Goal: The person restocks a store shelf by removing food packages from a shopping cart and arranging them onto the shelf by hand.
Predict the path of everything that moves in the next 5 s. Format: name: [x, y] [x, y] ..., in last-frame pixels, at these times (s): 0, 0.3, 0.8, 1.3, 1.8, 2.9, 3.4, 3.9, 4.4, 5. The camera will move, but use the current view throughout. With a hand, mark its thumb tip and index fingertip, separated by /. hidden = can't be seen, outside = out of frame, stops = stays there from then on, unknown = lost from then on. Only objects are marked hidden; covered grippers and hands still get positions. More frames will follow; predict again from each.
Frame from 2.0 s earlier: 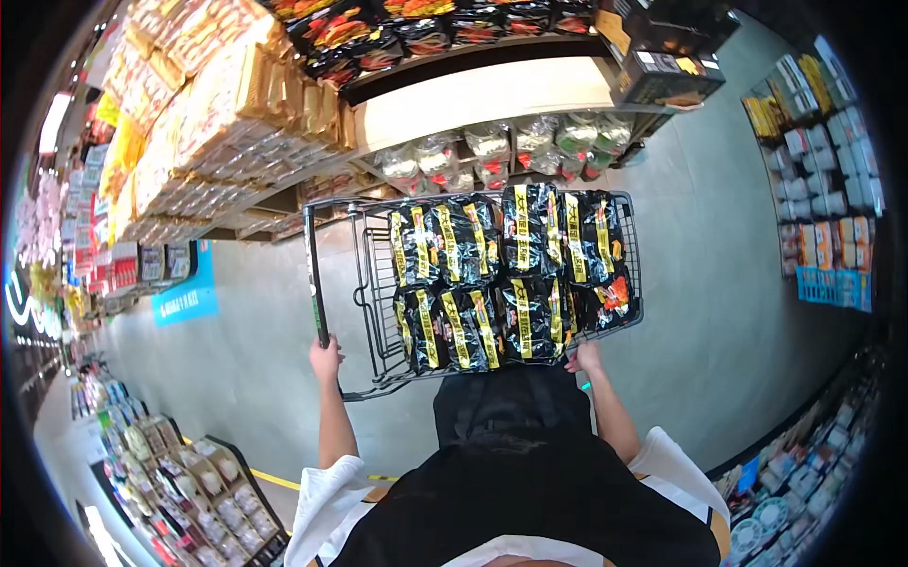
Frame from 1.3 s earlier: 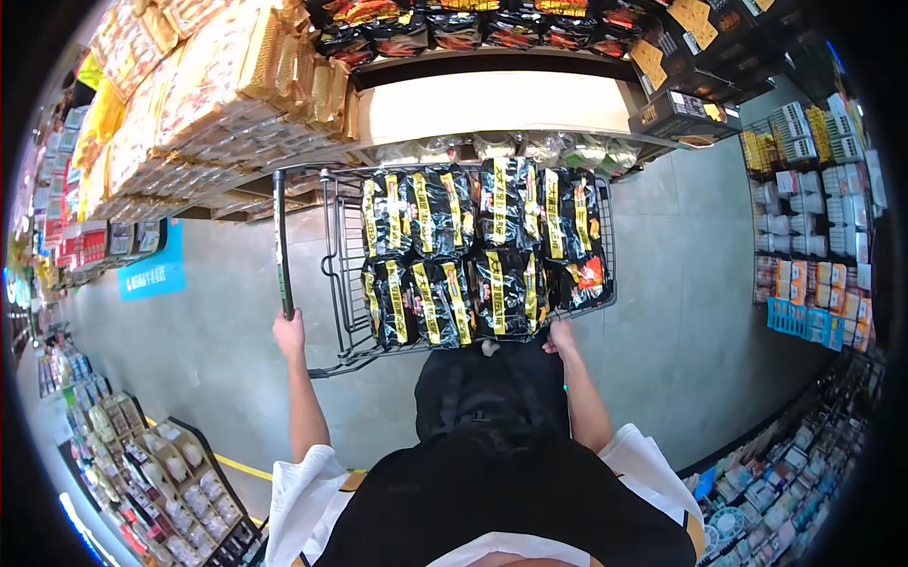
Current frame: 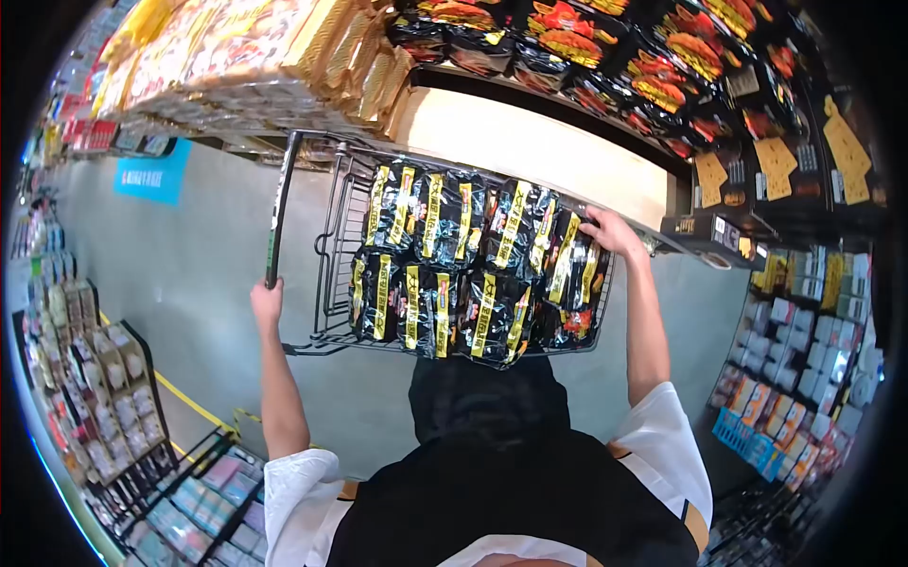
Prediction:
wire shopping cart: [454, 261] [443, 259] [443, 260] [451, 264] [443, 264] [428, 262] [419, 263] [438, 261] [450, 267] [434, 264]
black and yellow noodle multipack: [572, 262] [578, 256] [544, 166] [466, 224] [454, 236] [424, 119] [429, 103] stops
right hand: [583, 227]/[589, 222] [621, 246]/[626, 239] [619, 141]/[628, 157] [522, 253]/[513, 264] [448, 197]/[458, 152] [446, 67]/[454, 66] [443, 82]/[449, 85] [508, 251]/[505, 257] [527, 302]/[544, 300] [533, 238]/[548, 247]

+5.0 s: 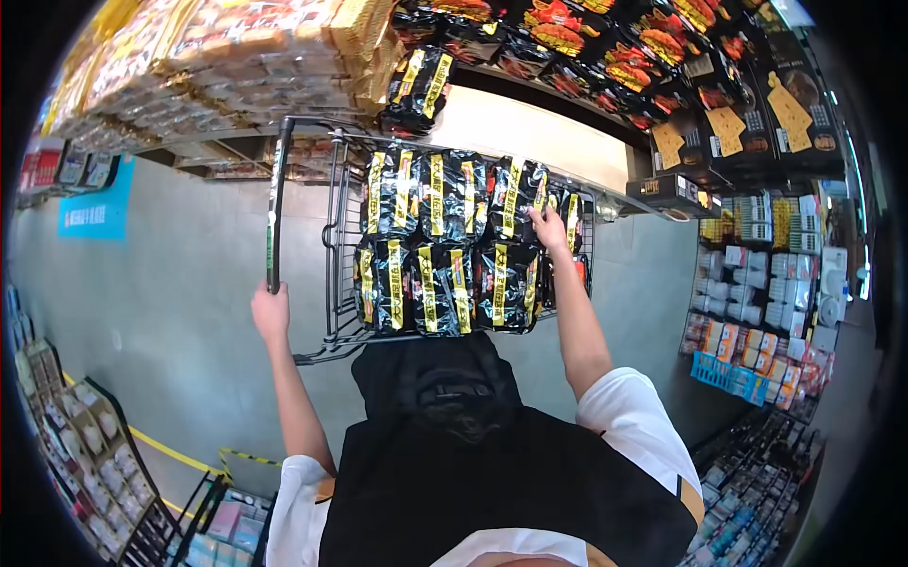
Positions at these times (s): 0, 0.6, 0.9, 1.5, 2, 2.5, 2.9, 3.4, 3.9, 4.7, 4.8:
black and yellow noodle multipack: [516, 198] [539, 170] [512, 99] [478, 95] [480, 100] [487, 90] [511, 161] [442, 266] [447, 259] [470, 246] [490, 216]
right hand: [528, 210]/[540, 217] [572, 169]/[566, 174] [540, 105]/[534, 106] [501, 99]/[497, 100] [499, 105]/[497, 114] [507, 96]/[510, 103] [545, 144]/[568, 150] [426, 236]/[430, 218] [496, 278]/[502, 284] [503, 255]/[500, 258] [535, 223]/[533, 230]

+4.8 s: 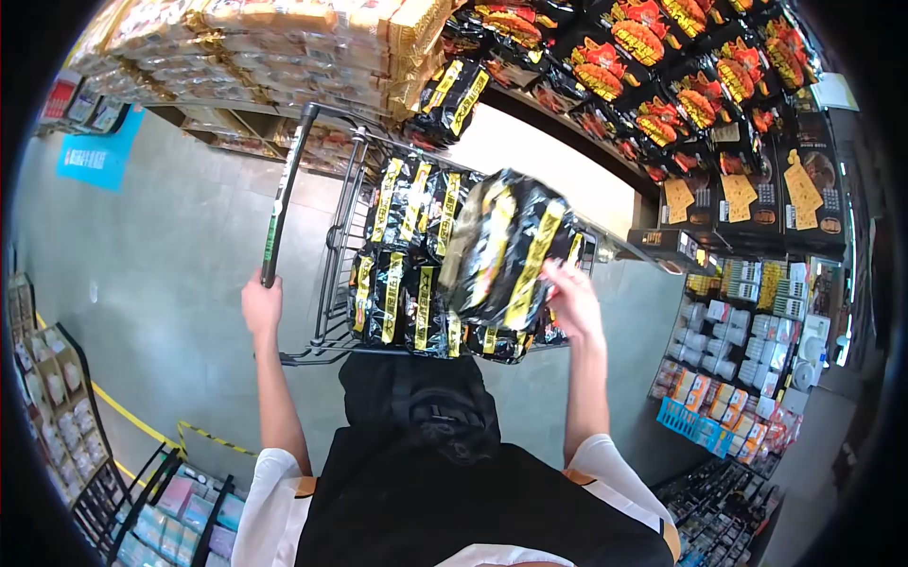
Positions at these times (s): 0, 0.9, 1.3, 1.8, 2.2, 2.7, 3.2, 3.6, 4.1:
wire shopping cart: [437, 257] [431, 263] [428, 264] [425, 271] [432, 271] [426, 262] [442, 248] stops
black and yellow noodle multipack: [506, 251] [503, 118] stops
left hand: [275, 277]/[267, 273] [275, 278]/[265, 274] [275, 279]/[265, 275] [275, 278]/[267, 277] [275, 278]/[267, 280] [271, 281]/[254, 275] [480, 389]/[480, 369] [488, 392]/[481, 388] [512, 355]/[511, 362]
right hand: [549, 265]/[546, 272] [529, 126]/[525, 133] [530, 121]/[526, 127] [533, 121]/[528, 123] [531, 143]/[523, 149] [577, 379]/[569, 385] [581, 388]/[577, 391] [588, 356]/[588, 354] [523, 295]/[535, 273]

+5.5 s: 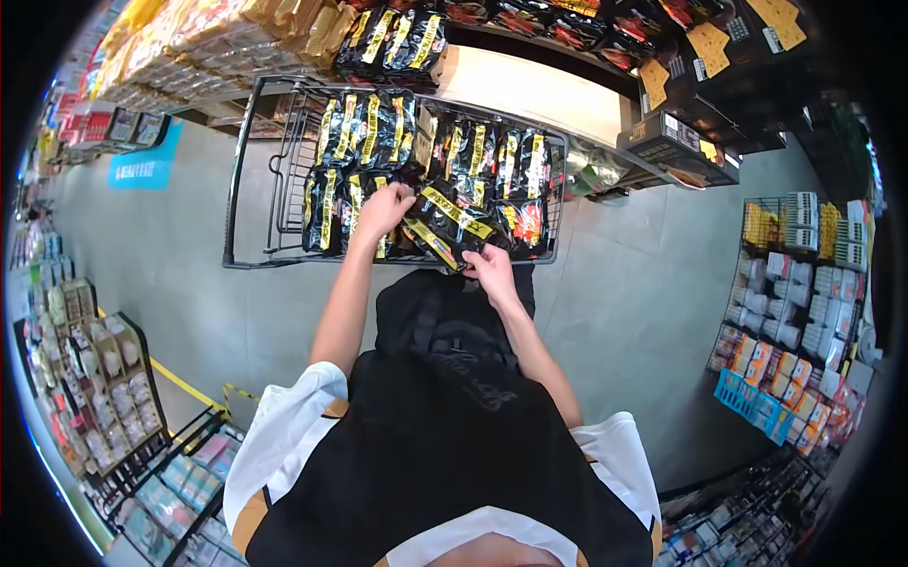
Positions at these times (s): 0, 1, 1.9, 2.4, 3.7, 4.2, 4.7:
black and yellow noodle multipack: [451, 227] [455, 226] [491, 80] [470, 50] stops
left hand: [416, 200]/[402, 198] [416, 209]/[407, 201] [244, 216]/[227, 223] [245, 223]/[226, 224] [392, 347]/[394, 342] [390, 362]/[387, 359] [472, 379]/[459, 385]
right hand: [465, 253]/[465, 257] [460, 208]/[472, 209] [531, 71]/[528, 91] [498, 46]/[497, 58] [556, 352]/[551, 347] [566, 364]/[569, 360] [634, 368]/[630, 368]

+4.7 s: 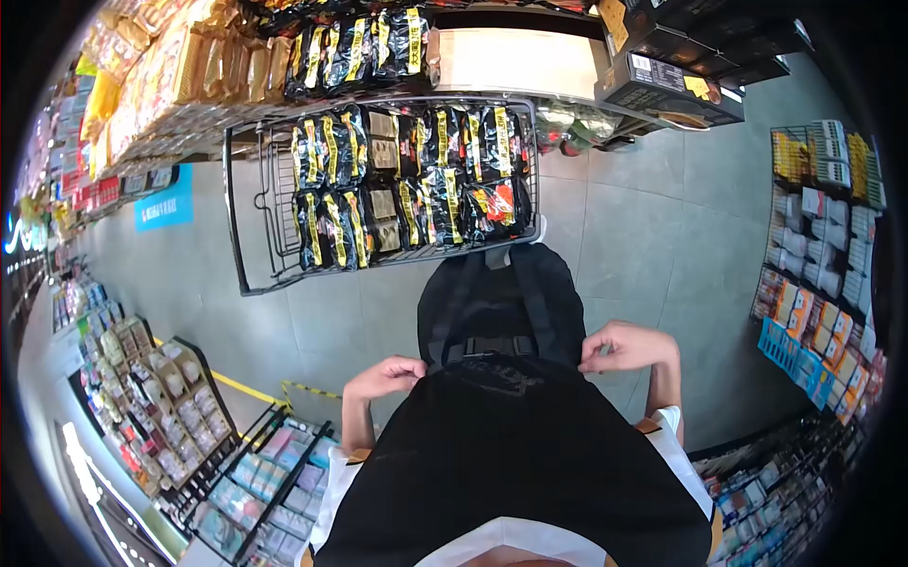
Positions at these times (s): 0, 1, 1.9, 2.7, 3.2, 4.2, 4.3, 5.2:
left hand: [421, 383]/[414, 387] [404, 334]/[410, 330] [290, 273]/[264, 264] [295, 261]/[274, 256] unknown
right hand: [586, 371]/[587, 368] [467, 284]/[480, 283] [402, 277]/[416, 273] [350, 174]/[372, 170] [313, 135]/[318, 132] outside outside [180, 383]/[162, 318]

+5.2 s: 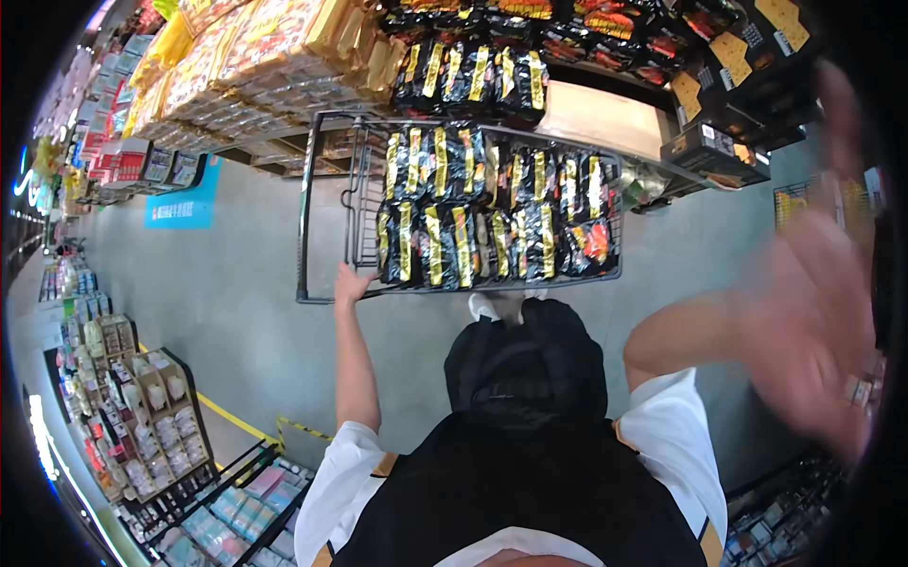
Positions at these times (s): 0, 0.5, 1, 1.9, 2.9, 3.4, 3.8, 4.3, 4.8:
black and yellow noodle multipack: [457, 162] [457, 162] [453, 152] [677, 310] [635, 237] [630, 184] [606, 86] [572, 88] [570, 87]
left hand: [375, 275]/[342, 262] [372, 274]/[344, 265] [370, 273]/[344, 264] [615, 251]/[649, 266] [582, 238]/[599, 242] [582, 219]/[591, 210] [567, 303]/[558, 295] [605, 348]/[603, 340] [581, 331]/[576, 329]
right hand: [745, 213]/[700, 146] [481, 193]/[498, 197] [481, 166]/[494, 178] [698, 256]/[701, 252] [660, 245]/[654, 256] [666, 180]/[660, 185] [628, 92]/[626, 100] [593, 92]/[590, 96] [604, 99]/[599, 106]

